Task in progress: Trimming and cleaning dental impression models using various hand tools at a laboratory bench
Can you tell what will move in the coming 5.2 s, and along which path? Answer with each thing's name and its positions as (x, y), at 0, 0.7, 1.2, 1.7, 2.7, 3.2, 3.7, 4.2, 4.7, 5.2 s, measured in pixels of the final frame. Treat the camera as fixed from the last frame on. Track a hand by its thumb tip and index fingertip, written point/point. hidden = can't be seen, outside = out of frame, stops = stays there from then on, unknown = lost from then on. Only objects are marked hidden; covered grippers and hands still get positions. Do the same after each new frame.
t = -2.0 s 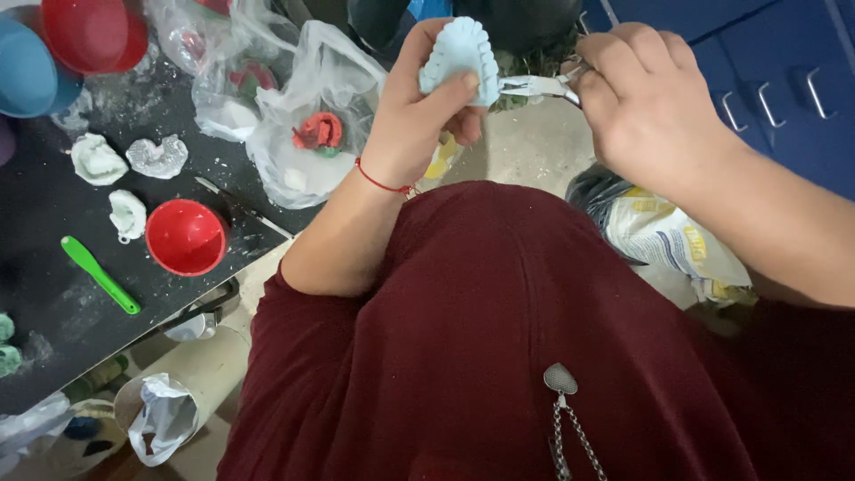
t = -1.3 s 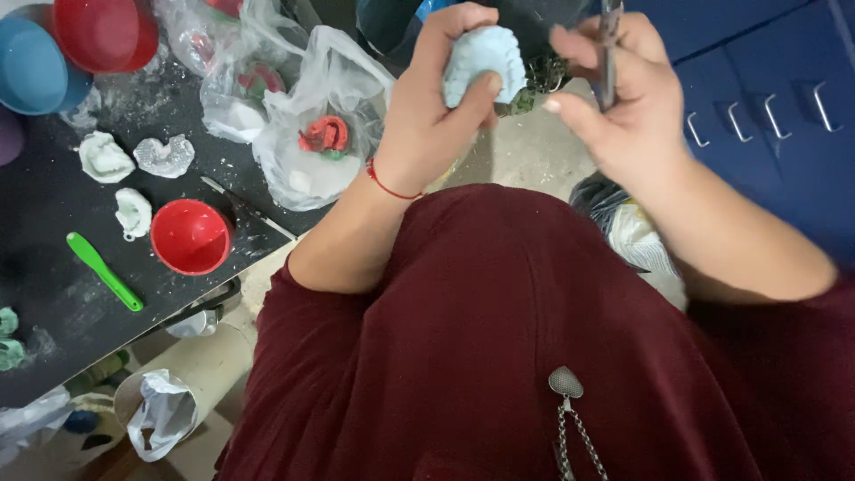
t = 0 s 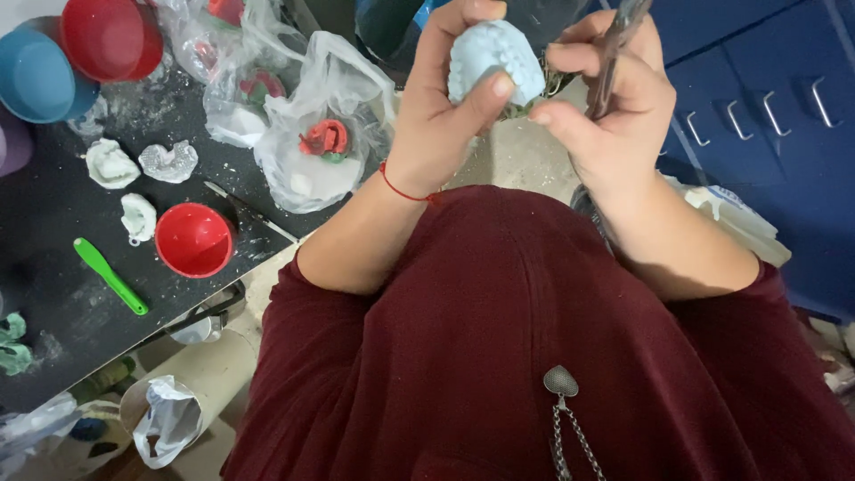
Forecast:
light blue plaster dental model: (494, 61) (503, 110) (509, 92) (513, 93) (520, 97) (519, 93) (516, 89) (515, 93) (520, 89) (535, 104)
metal pliers: (615, 51) (621, 112) (620, 64) (628, 67) (633, 69) (631, 63) (632, 59) (634, 61) (624, 56) (649, 91)
left hand: (502, 84)/(492, 21) (527, 110)/(522, 79) (515, 105)/(518, 63) (525, 132)/(518, 32) (528, 141)/(526, 33) (524, 135)/(528, 32) (520, 135)/(526, 33) (525, 138)/(527, 38) (519, 119)/(538, 37) (523, 114)/(549, 61)
right hand: (530, 112)/(548, 68) (543, 131)/(547, 98) (557, 112)/(547, 84) (561, 107)/(560, 82) (565, 111)/(561, 89) (563, 106)/(559, 88) (560, 104)/(556, 86) (561, 110)/(557, 88) (546, 116)/(554, 88) (568, 117)/(577, 88)

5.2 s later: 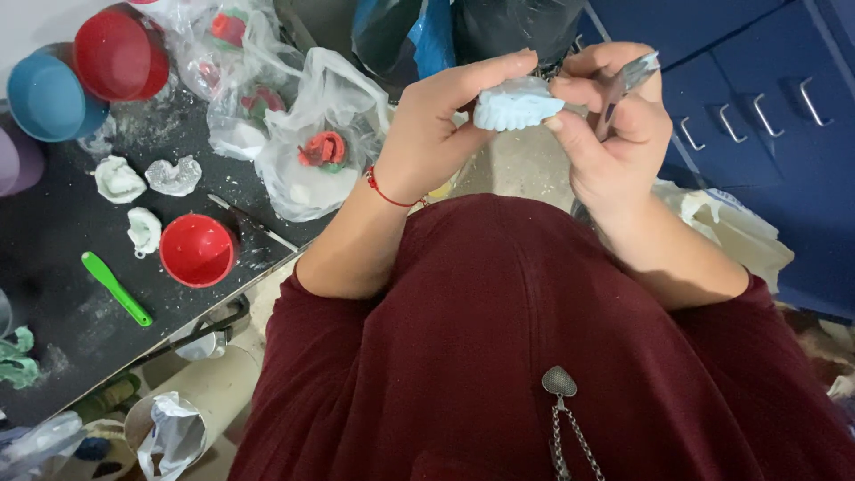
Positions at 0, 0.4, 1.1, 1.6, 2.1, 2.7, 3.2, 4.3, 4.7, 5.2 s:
light blue plaster dental model: (517, 106) (518, 108) (522, 111) (521, 115) (525, 115) (303, 133) hidden hidden hidden hidden
metal pliers: (623, 88) (623, 90) (632, 69) (634, 73) (638, 68) (526, 89) (495, 122) (435, 152) (337, 333) outside
left hand: (507, 116)/(528, 64) (508, 114)/(529, 66) (515, 150)/(522, 57) (513, 153)/(522, 65) (504, 138)/(528, 62) (308, 142)/(293, 114) (121, 110)/(105, 107) (354, 232)/(357, 217) (334, 351)/(349, 347) outside
right hand: (548, 116)/(555, 88) (548, 117)/(554, 89) (558, 114)/(560, 76) (557, 127)/(562, 85) (565, 126)/(565, 88) (525, 124)/(526, 132) (489, 153)/(492, 143) (460, 149)/(421, 125) (332, 315)/(308, 318) outside

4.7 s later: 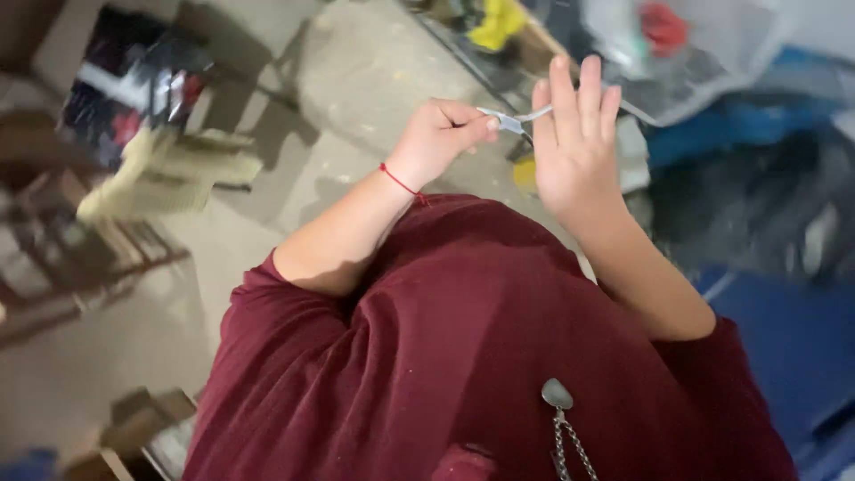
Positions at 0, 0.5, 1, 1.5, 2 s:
metal pliers: (518, 122) (223, 156) (78, 170) (8, 140) outside
left hand: (496, 122)/(495, 137) (198, 159)/(203, 179) (22, 214)/(3, 192) outside outside
right hand: (545, 113)/(541, 87) (256, 148)/(221, 131) (137, 153)/(62, 162) (32, 93)/(11, 124) outside

